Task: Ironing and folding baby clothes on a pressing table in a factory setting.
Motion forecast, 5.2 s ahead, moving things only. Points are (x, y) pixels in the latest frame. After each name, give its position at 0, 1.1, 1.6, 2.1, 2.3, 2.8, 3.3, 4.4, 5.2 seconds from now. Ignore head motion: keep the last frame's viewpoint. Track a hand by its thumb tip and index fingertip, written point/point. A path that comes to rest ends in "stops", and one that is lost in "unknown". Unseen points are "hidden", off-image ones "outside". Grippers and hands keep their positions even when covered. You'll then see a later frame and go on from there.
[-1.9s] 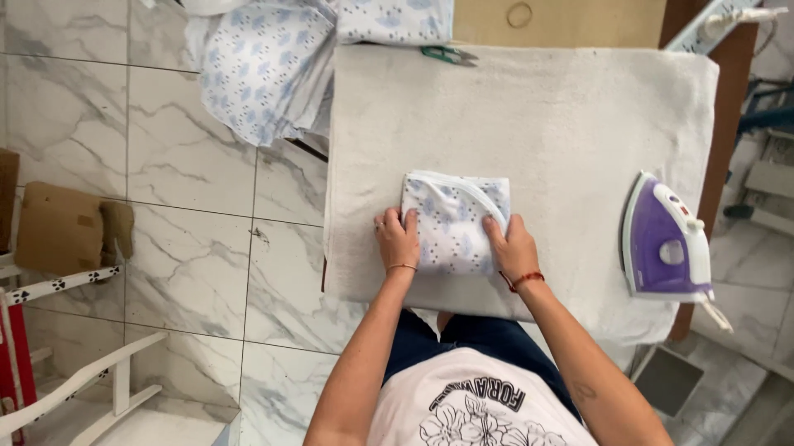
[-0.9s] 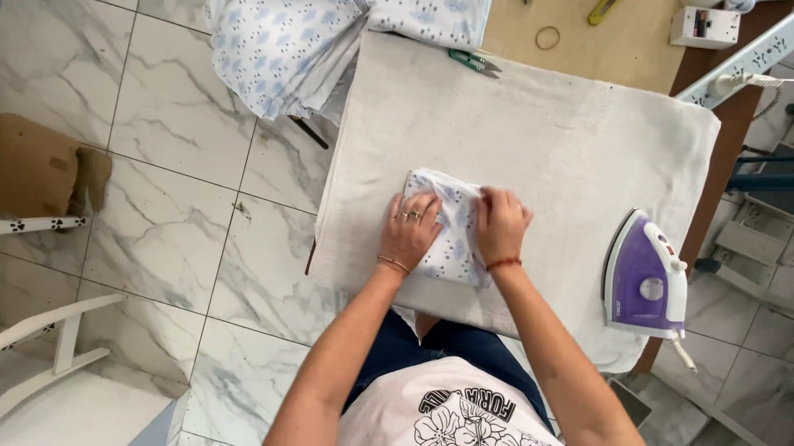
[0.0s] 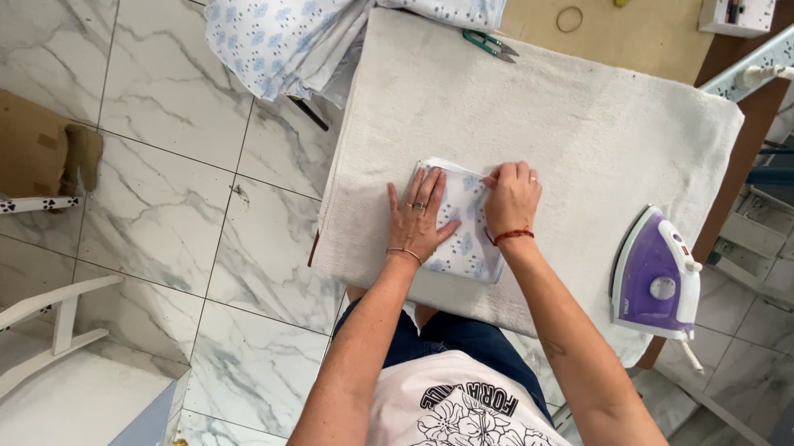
white baby blanket with blue cloud print: (459, 222) (451, 216) (451, 216) (451, 216) (451, 216) (467, 197) outside outside outside
purple and white iron: (658, 279) (623, 275) (424, 195) (462, 180) (529, 219) (587, 258) (586, 268) stops
white baby blanket with blue cloud print: (267, 37) (267, 37) (267, 37) (267, 37) (267, 37) (267, 37) (267, 37) (279, 16) outside
left hand: (458, 217)/(443, 172) (398, 253)/(391, 253) (398, 247)/(393, 246) (398, 248)/(390, 247) (401, 248)/(385, 233) (445, 208)/(439, 193) outside (234, 54)/(239, 79) outside
right hand: (481, 179)/(495, 178) (622, 274)/(651, 255) (416, 207)/(422, 171) (446, 185)/(462, 153) (518, 218)/(541, 191) (596, 256)/(640, 238) (451, 189)/(478, 159) (361, 150)/(379, 128) (358, 168)/(371, 133)

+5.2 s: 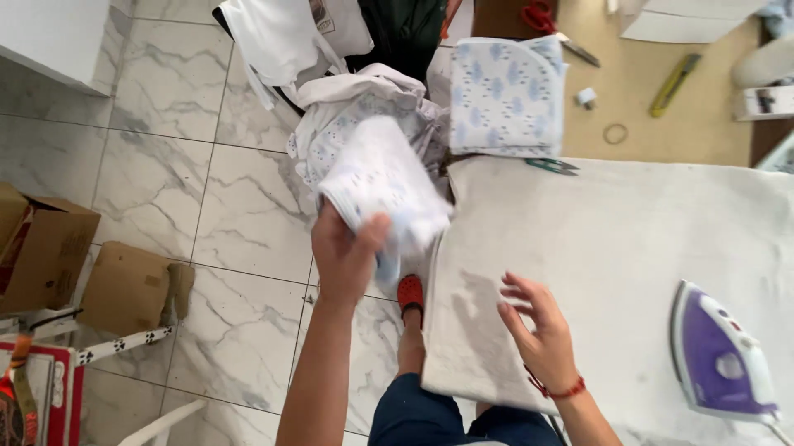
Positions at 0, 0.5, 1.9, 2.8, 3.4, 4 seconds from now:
white baby blanket with blue cloud print: (382, 192) (505, 433) (633, 360) (565, 311) (581, 327) (617, 324)
left hand: (378, 217)/(369, 201) outside (465, 367)/(455, 369) (449, 390)/(449, 383) (627, 432)/(611, 424) (465, 297)/(446, 282)
right hand: (502, 311)/(507, 280) (725, 443)/(700, 420) outside (659, 440)/(652, 428) (613, 377)/(604, 357) (741, 357)/(742, 318)

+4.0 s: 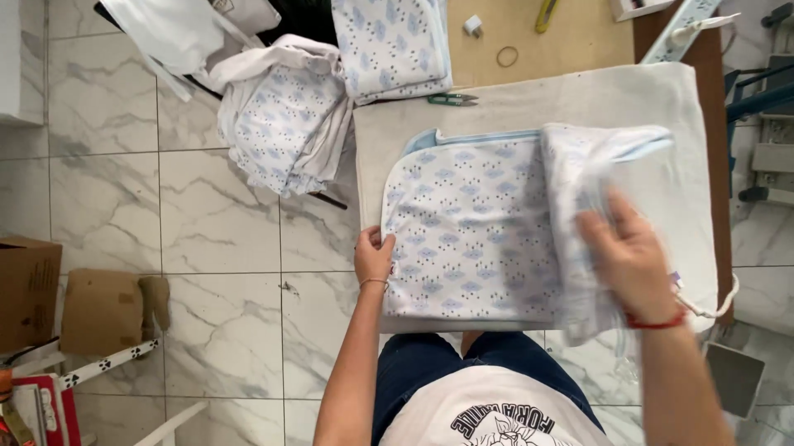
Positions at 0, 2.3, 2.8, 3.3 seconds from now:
white baby blanket with blue cloud print: (521, 229) (636, 229) (663, 224) (593, 142)
left hand: (392, 237)/(375, 227) (430, 161)/(417, 154) (292, 151)/(283, 159) (11, 214)/(7, 205)

